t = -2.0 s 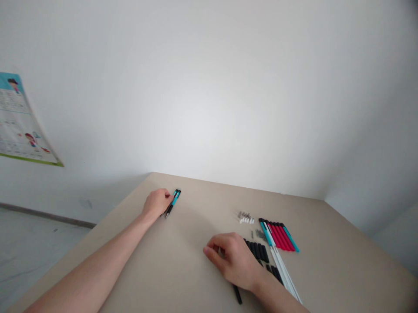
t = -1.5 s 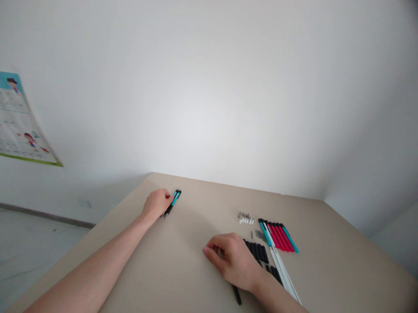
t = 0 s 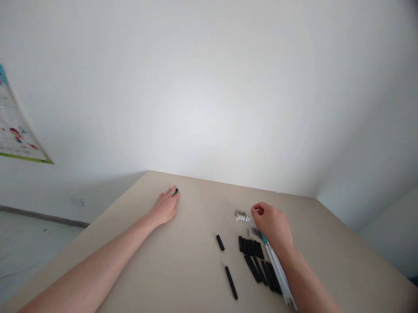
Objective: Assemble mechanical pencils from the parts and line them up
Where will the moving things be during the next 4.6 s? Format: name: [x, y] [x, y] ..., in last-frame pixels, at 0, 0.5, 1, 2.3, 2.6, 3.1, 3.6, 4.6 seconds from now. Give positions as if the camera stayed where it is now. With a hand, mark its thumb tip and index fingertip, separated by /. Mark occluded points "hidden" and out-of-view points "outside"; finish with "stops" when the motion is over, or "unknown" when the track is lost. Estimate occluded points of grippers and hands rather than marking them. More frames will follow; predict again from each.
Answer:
teal pencil barrel with black top: [283, 229] [277, 216] [273, 207] [201, 226] stops
short black grip sleeve: [220, 243] [220, 243] [220, 243] [220, 243] [221, 242] [227, 242] stops
assembled teal and black pencil: [171, 192] [172, 192] hidden [167, 203] stops
left hand: [170, 204]/[180, 193] [169, 194]/[172, 187] [181, 196]/[184, 186] [199, 231]/[201, 229] stops
right hand: [254, 210]/[252, 213] [284, 227]/[281, 225] [273, 211]/[272, 207] [222, 241]/[227, 243] [224, 240]/[227, 244] [229, 236]/[233, 241] [277, 241]/[279, 244] [278, 253]/[278, 252]

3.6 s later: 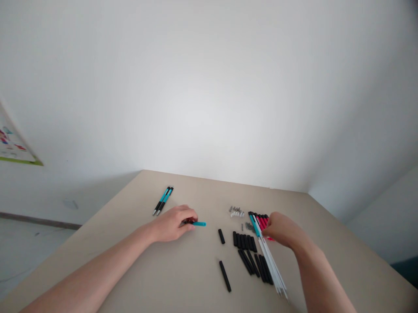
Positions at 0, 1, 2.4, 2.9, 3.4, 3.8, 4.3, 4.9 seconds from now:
teal pencil barrel with black top: [196, 223] [196, 224] [195, 227] [195, 215] [196, 219] stops
thin white refill tube: hidden [270, 263] [213, 252] stops
small white plastic insert: hidden hidden hidden [232, 214] [221, 214] [211, 223] [211, 221] [212, 218]
left hand: [194, 226]/[195, 226] [194, 228]/[195, 227] [194, 226]/[197, 230] [191, 217]/[198, 218] [193, 222]/[201, 218] [194, 222]/[200, 219] stops
right hand: [268, 234]/[270, 236] [270, 245]/[270, 244] [217, 229]/[217, 234] [239, 213]/[235, 212] [226, 217]/[223, 219] [214, 221]/[213, 223] [214, 222]/[212, 225] [215, 219]/[213, 221]

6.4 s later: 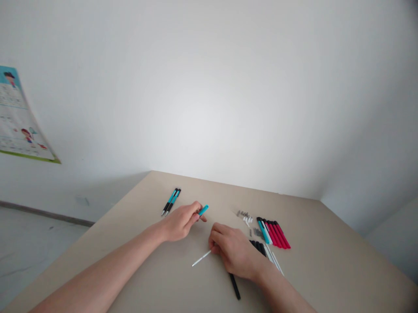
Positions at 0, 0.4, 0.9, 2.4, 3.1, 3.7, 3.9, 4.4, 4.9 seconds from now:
teal pencil barrel with black top: [202, 211] [204, 218] [205, 221] [201, 222] [198, 222] [196, 222] stops
thin white refill tube: [206, 255] [235, 215] [230, 218] [210, 222] [211, 226] [208, 223] stops
long black front tube: [235, 286] [235, 286] [235, 286] [235, 286] [235, 286] [235, 286] [235, 286] [235, 284] [225, 235]
left hand: [201, 216]/[203, 219] [199, 219]/[203, 223] [200, 224]/[203, 227] [206, 224]/[210, 225] [207, 226]/[206, 233] [204, 223]/[203, 229] [203, 222]/[203, 228] [203, 221]/[202, 225] [203, 224]/[201, 229]
right hand: [222, 247]/[214, 250] [231, 220]/[229, 221] [227, 221]/[227, 220] [219, 224]/[215, 227] [216, 227]/[216, 232] [241, 213]/[241, 217] [236, 226]/[236, 231] [234, 268]/[242, 268] [228, 240]/[227, 245]

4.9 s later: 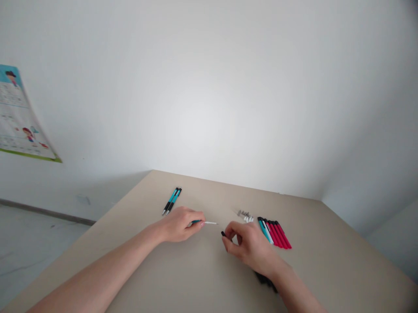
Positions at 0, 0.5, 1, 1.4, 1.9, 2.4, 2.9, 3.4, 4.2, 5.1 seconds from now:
teal pencil barrel with black top: [195, 222] [196, 223] [196, 224] [199, 228] [202, 229] [201, 226] [201, 225] [197, 220] [197, 217] [198, 224]
long black front tube: [225, 235] [228, 230] [227, 231] [218, 233] [217, 232] [214, 229] [215, 229] [241, 213] [278, 223] [253, 223]
small metal spring: hidden hidden hidden hidden hidden hidden hidden hidden [250, 231] [220, 227]
left hand: [203, 223]/[202, 228] [204, 224]/[202, 230] [203, 225]/[203, 231] [206, 229]/[206, 234] [207, 234]/[207, 235] [207, 230]/[207, 232] [206, 229]/[206, 231] [204, 222]/[201, 228] [202, 218]/[202, 222] [204, 224]/[204, 229]
right hand: [228, 240]/[228, 245] [226, 231]/[227, 234] [225, 232]/[225, 233] [218, 235]/[216, 235] [215, 234]/[210, 233] [218, 230]/[216, 235] [219, 232]/[214, 233] [245, 209]/[245, 219] [255, 228]/[254, 232] [224, 228]/[222, 231]

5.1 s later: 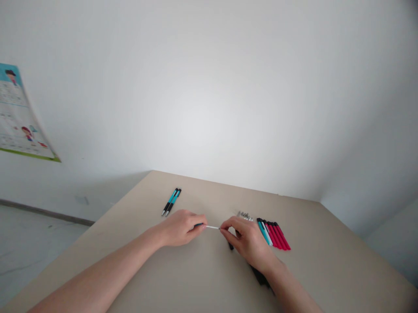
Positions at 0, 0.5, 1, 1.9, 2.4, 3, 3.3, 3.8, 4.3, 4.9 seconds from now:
long black front tube: [252, 226] [235, 226] [232, 221] [213, 228] stops
right hand: [224, 230]/[222, 233] [224, 224]/[220, 217] [237, 211]/[230, 212] [218, 228]/[210, 223] [218, 229]/[215, 231] [217, 234]/[214, 236] [217, 233]/[215, 235] [217, 234]/[218, 246] [218, 232]/[222, 250] [218, 231]/[223, 249]

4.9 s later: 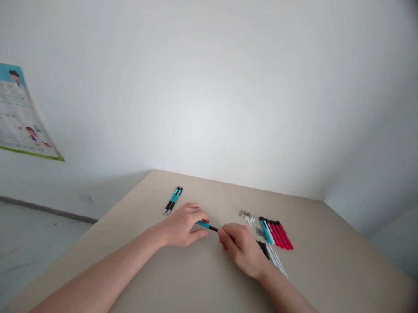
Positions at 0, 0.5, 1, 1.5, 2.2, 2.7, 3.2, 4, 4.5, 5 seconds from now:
short black grip sleeve: [232, 241] [232, 241] [232, 241] [232, 241] [232, 241] [230, 228] [228, 228] [220, 232] [218, 230] [216, 229]
left hand: [207, 230]/[207, 227] [206, 228]/[206, 230] [206, 229]/[207, 231] [206, 232]/[208, 232] [205, 227]/[204, 228] [204, 225]/[204, 226] [204, 222]/[204, 225] [207, 230]/[208, 231] stops
right hand: [221, 230]/[226, 248] [221, 231]/[226, 248] [218, 233]/[226, 246] [218, 231]/[229, 248] [240, 216]/[247, 229] [233, 231]/[232, 234] [229, 230]/[226, 229] [220, 234]/[217, 233] [220, 233]/[216, 232] [218, 232]/[213, 234]

